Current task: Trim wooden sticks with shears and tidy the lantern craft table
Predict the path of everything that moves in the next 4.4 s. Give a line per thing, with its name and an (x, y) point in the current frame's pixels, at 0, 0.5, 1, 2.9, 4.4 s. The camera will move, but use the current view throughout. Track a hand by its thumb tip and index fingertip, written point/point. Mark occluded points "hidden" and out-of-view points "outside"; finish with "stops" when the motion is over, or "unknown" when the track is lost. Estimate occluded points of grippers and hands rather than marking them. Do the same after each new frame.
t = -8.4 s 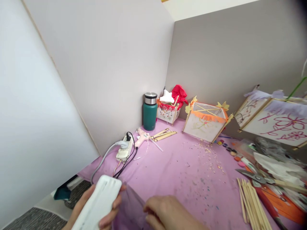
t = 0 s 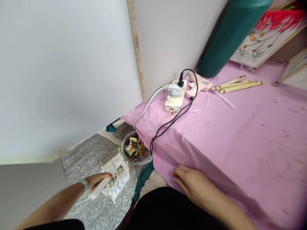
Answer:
white power bank: hidden (100, 199) (82, 200) hidden hidden
white paper lantern with dark ink drawing: hidden (114, 206) (97, 207) hidden hidden
right hand: (175, 176)/(177, 183) (175, 178)/(176, 184) (176, 181)/(176, 185) (175, 179)/(173, 183) (225, 221)/(217, 215)

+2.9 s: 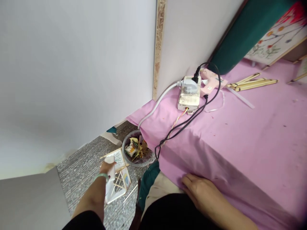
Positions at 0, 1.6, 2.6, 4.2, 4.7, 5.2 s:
right hand: (186, 185)/(184, 189) outside unknown

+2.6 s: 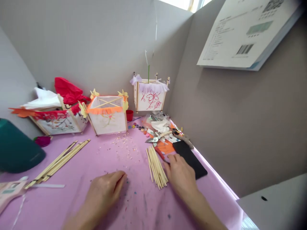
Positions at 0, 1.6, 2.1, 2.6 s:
shears with red and cream handles: (158, 141) (158, 141) (161, 137) (127, 147)
right hand: (165, 162)/(167, 162) (160, 149)/(159, 150) (164, 141)/(163, 138) (139, 152)/(138, 149)

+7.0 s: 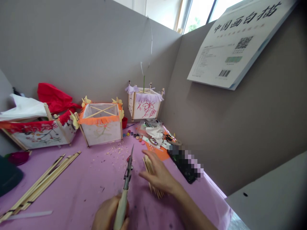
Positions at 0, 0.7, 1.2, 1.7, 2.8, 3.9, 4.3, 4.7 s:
shears with red and cream handles: hidden (114, 177) (140, 141) (146, 127) (144, 124) stops
right hand: (142, 172)/(143, 152) (100, 229)/(107, 179) (146, 155)/(150, 139) (143, 133)/(148, 124) (120, 136)/(121, 138) (102, 152)/(103, 154) (102, 146)/(101, 147) (100, 145)/(99, 146)

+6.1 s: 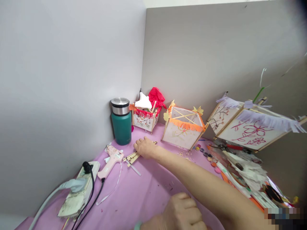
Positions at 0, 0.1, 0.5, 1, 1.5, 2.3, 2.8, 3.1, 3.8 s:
bundle of wooden sticks with black marks: (139, 153) (138, 153) (155, 136) (164, 143) (178, 188) (183, 188) (148, 142) (138, 140) (136, 145)
bundle of plain wooden sticks: outside outside outside outside outside (240, 221) outside (281, 227) (291, 228)
left hand: (211, 229)/outside (210, 227)/(194, 229) (206, 223)/outside (182, 182)/(179, 184) (190, 182)/(188, 194) (196, 195)/(187, 202) (148, 148)/(144, 144) (137, 142)/(137, 140) (167, 130)/(161, 127)
right hand: (140, 152)/(136, 148) (140, 153)/(136, 151) (151, 143)/(147, 140) (160, 150)/(160, 152) (189, 211)/(183, 197) (241, 228)/(236, 223) (241, 204)/(240, 214) (237, 203)/(234, 212) (238, 205)/(233, 206)

